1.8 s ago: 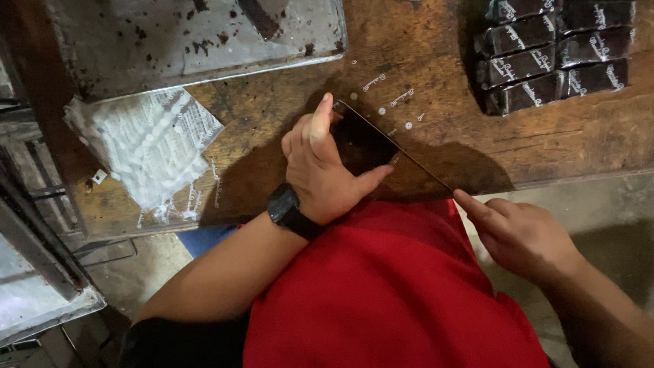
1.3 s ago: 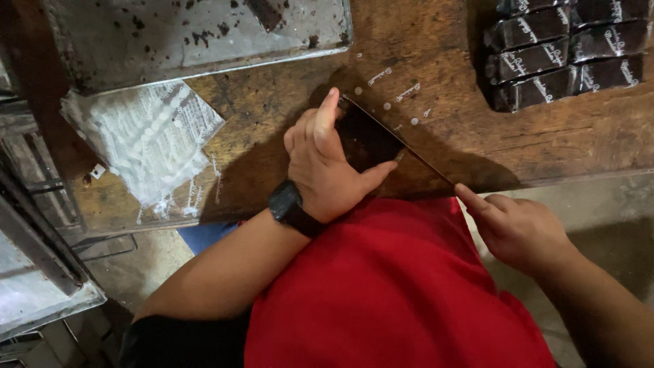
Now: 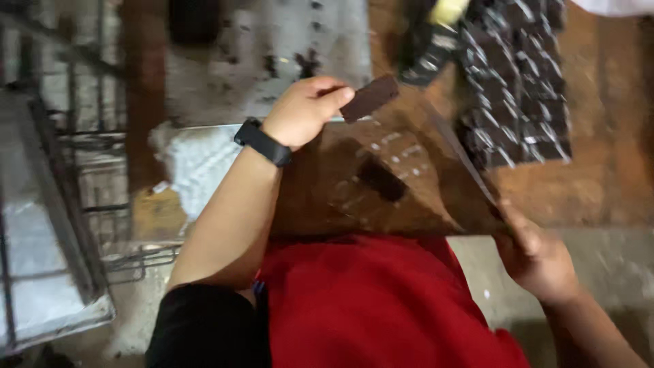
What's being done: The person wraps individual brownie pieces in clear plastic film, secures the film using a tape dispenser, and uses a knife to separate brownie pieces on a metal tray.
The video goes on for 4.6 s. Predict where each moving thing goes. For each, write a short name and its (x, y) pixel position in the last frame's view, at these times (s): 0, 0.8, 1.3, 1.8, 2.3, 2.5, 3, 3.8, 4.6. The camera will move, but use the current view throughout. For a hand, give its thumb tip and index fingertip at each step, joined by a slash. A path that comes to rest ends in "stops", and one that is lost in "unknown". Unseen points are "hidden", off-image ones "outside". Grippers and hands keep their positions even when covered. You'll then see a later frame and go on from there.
knife with green handle: (474, 174) (354, 53) (367, 63) (355, 52) (364, 48) stops
dark brownie piece: (381, 179) (381, 179) (381, 179) (381, 179) (381, 179) (381, 179) (386, 166) stops
dark brownie piece: (370, 98) (160, 5) (187, 10) (182, 7) (189, 7) stops
clear printed plastic wrapper: (381, 176) (381, 176) (381, 176) (381, 176) (381, 176) (381, 176) (377, 165) (372, 167) (372, 163)
left hand: (349, 96)/(351, 96) (133, 45)/(107, 17) (175, 22)/outside (174, 23)/outside (265, 165)/(280, 141) (326, 219)/(343, 198) (349, 213)/(355, 201) (348, 220)/(352, 210) (348, 216)/(357, 205)
right hand: (496, 236)/(501, 201) (364, 99)/(366, 54) (377, 115)/(382, 67) (366, 101)/(367, 64) (395, 110)/(397, 95) (423, 179)/(424, 170) (383, 186)/(389, 156) (386, 190)/(385, 151) (383, 181)/(388, 144)

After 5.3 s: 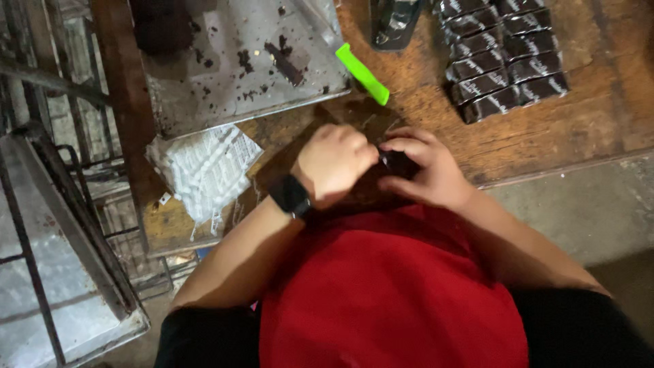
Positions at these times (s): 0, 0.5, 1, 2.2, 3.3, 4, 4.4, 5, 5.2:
dark brownie piece: (394, 164) (377, 153) (392, 162) (385, 153) (351, 79) (352, 144) (349, 152) (338, 138) (322, 132)
clear printed plastic wrapper: (386, 159) (376, 143) (390, 153) (384, 149) (349, 70) (352, 136) (350, 145) (342, 133) (326, 128)
left hand: (365, 165)/(366, 160) (363, 145)/(362, 141) (376, 169)/(384, 146) (373, 174)/(380, 155) (360, 115)/(327, 52) (356, 182)/(362, 181) (342, 177)/(334, 164) (325, 162)/(322, 149) (317, 151)/(305, 136)
right hand: (386, 180)/(386, 147) (388, 143)/(390, 139) (390, 141)/(389, 128) (393, 146)/(392, 142) (367, 130)/(384, 107) (371, 161)/(373, 150) (359, 161)/(353, 159) outside outside

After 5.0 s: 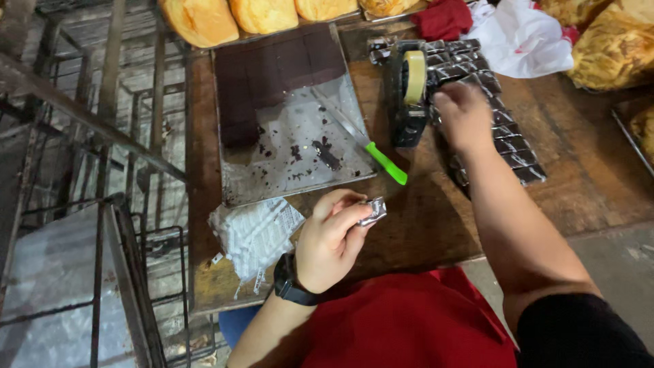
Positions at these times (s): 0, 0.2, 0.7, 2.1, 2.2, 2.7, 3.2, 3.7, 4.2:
dark brownie piece: (372, 212) (359, 206) (344, 192) (369, 208) (373, 211) (379, 214) (384, 220) (353, 217) (334, 199)
clear printed plastic wrapper: (373, 211) (360, 205) (345, 190) (369, 205) (373, 209) (379, 212) (386, 219) (351, 214) (332, 196)
black tape dispenser with tape roll: (410, 92) (410, 92) (410, 92) (410, 92) (410, 92) (410, 92) (410, 92) (410, 92) (401, 106)
left hand: (368, 222)/(369, 209) (360, 216)/(354, 202) (352, 205)/(336, 183) (374, 213)/(361, 184) (379, 218)/(366, 187) (385, 223)/(374, 192) (385, 234)/(375, 210) (361, 231)/(332, 190) (343, 210)/(316, 172)
right hand: (432, 105)/(434, 104) (421, 101)/(415, 104) (417, 112)/(414, 114) (396, 178)/(388, 172) (389, 187)/(384, 181) (384, 204)/(386, 190) (387, 200)/(389, 183) (399, 176)/(410, 157) (395, 143)/(420, 124)

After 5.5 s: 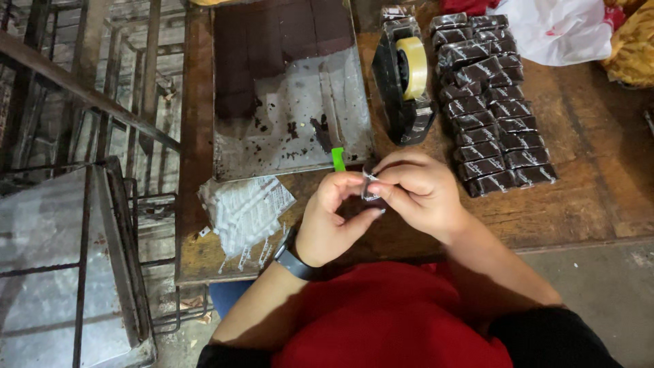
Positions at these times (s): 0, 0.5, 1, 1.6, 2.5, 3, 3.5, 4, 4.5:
dark brownie piece: (373, 192) (371, 190) (370, 199) (367, 204) (346, 190) (369, 205) (370, 206) (382, 210) (386, 198)
clear printed plastic wrapper: (371, 190) (371, 190) (373, 197) (367, 204) (346, 188) (369, 203) (370, 206) (384, 209) (387, 196)
left hand: (374, 212)/(360, 181) (371, 213)/(373, 191) (375, 219)/(385, 209) (368, 214)/(367, 190) (350, 192)/(341, 168) (371, 208)/(366, 181) (376, 212)/(373, 188) (375, 217)/(370, 199) (384, 222)/(382, 174)
right hand: (375, 189)/(377, 183) (382, 209)/(385, 187) (386, 200)/(387, 181) (394, 208)/(385, 201) (423, 124)/(423, 130) (380, 184)/(376, 175) (378, 199)/(380, 187) (386, 189)/(384, 170) (382, 195)/(381, 162)

